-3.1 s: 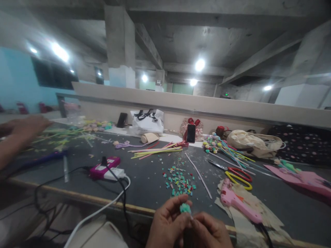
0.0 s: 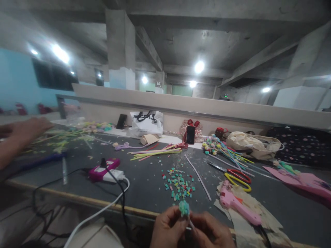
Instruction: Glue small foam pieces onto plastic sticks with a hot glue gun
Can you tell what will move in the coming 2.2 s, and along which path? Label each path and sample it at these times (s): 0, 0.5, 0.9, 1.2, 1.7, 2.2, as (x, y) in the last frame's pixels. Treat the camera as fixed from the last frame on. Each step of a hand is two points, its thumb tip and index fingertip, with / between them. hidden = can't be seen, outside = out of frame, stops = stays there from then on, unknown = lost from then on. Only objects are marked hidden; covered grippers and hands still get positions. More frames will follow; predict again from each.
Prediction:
stick with green foam flower head: (185, 209) (199, 224) (202, 225) (200, 220) (203, 223) (201, 220)
left hand: (190, 216)/(190, 219) (193, 234)/(199, 237) (199, 234)/(198, 245) (201, 232)/(201, 238) (203, 234)/(197, 247) (197, 233)/(197, 243)

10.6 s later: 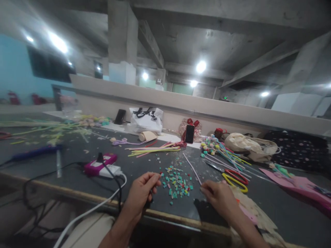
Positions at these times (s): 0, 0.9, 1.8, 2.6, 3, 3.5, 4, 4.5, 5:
pale pink plastic stick: (195, 174) (197, 169) (171, 188) (181, 190) (160, 205) (161, 205) (165, 205) (160, 206) (156, 204)
pile of small colored foam pieces: (177, 183) (177, 183) (177, 183) (174, 181) (178, 186) (181, 184) (176, 176) (175, 173) (167, 174)
left hand: (161, 176)/(161, 180) (169, 178)/(171, 185) (153, 168)/(156, 166) (161, 167)/(165, 166) (162, 186)/(166, 195) (162, 186)/(167, 194) (167, 186)/(171, 193) (161, 181)/(168, 183) (157, 183)/(162, 187)
right hand: (204, 188)/(202, 192) (202, 174)/(202, 182) (200, 218)/(202, 228) (171, 207)/(166, 194) (185, 172)/(184, 176) (178, 174)/(175, 177) (189, 192)/(183, 191) (173, 200)/(167, 202) (175, 181)/(170, 180)

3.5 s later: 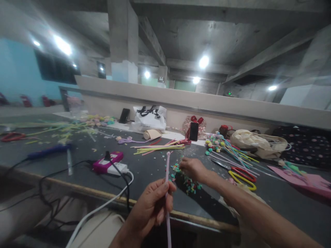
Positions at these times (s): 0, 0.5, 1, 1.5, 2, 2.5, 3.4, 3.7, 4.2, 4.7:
pale pink plastic stick: (168, 201) (172, 201) (165, 202) (161, 200) (169, 201) (176, 202) (159, 204) (159, 204) (169, 206) (167, 197)
pile of small colored foam pieces: (186, 180) (181, 173) (181, 170) (173, 171) (176, 171) (180, 170) stops
left hand: (169, 183)/(174, 190) (173, 183)/(178, 190) (167, 178)/(175, 180) (164, 180)/(168, 184) (175, 183)/(178, 183) (182, 189)/(185, 192) (169, 177)/(171, 181) (168, 176)/(170, 180) (178, 184)/(180, 189) (177, 183)/(176, 185)
right hand: (184, 171)/(181, 174) (195, 189)/(189, 188) (179, 196)/(173, 198) (181, 178)/(175, 177) (187, 175)/(183, 173) (184, 170)/(180, 172) (197, 187)/(192, 188) (192, 196)/(189, 196) (187, 200)/(186, 201) (176, 213)/(169, 213)

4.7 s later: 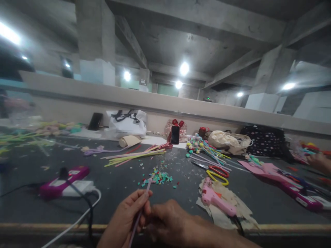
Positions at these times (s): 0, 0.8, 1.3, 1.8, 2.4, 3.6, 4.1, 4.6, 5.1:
pale pink plastic stick: (140, 214) (163, 214) (192, 209) (211, 209) (210, 208) (184, 208) (157, 222) (161, 221) (160, 221)
light pink hot glue gun: (216, 200) (214, 198) (218, 191) (229, 188) (237, 178) (232, 188) (217, 199) (200, 212) (198, 213)
left hand: (152, 194)/(151, 197) (172, 194)/(174, 200) (198, 191)/(200, 197) (217, 189)/(218, 195) (216, 189)/(215, 194) (184, 190)/(185, 197) (159, 203)/(162, 202) (165, 206)/(166, 200) (163, 209)/(165, 202)
right hand: (151, 230)/(143, 231) (220, 203)/(219, 198) (220, 195)/(221, 196) (227, 187)/(222, 189) (237, 175)/(233, 177) (235, 192)/(220, 189) unknown

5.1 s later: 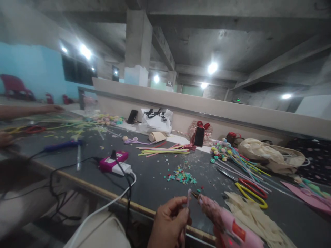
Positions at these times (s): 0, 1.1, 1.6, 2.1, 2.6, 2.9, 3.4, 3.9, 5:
pale pink plastic stick: (186, 219) (182, 217) (177, 218) (180, 219) (179, 220) (166, 216) (167, 218) (173, 214) (171, 212)
light pink hot glue gun: (233, 227) (256, 227) (242, 204) (253, 211) hidden hidden hidden (243, 197) (243, 197)
left hand: (190, 208)/(191, 201) (186, 201)/(186, 198) (181, 198)/(182, 203) (184, 199)/(184, 205) (184, 198)/(182, 207) (175, 194)/(173, 200) (178, 196)/(176, 203) (181, 188)/(181, 193) (179, 193)/(178, 201)
right hand: (220, 221)/(210, 208) (254, 236)/(248, 214) (245, 210)/(241, 199) (258, 220)/(253, 208) (226, 195)/(220, 195) (197, 177)/(194, 180) (192, 179)/(193, 179) (191, 181)/(191, 183) (181, 197)/(182, 200)

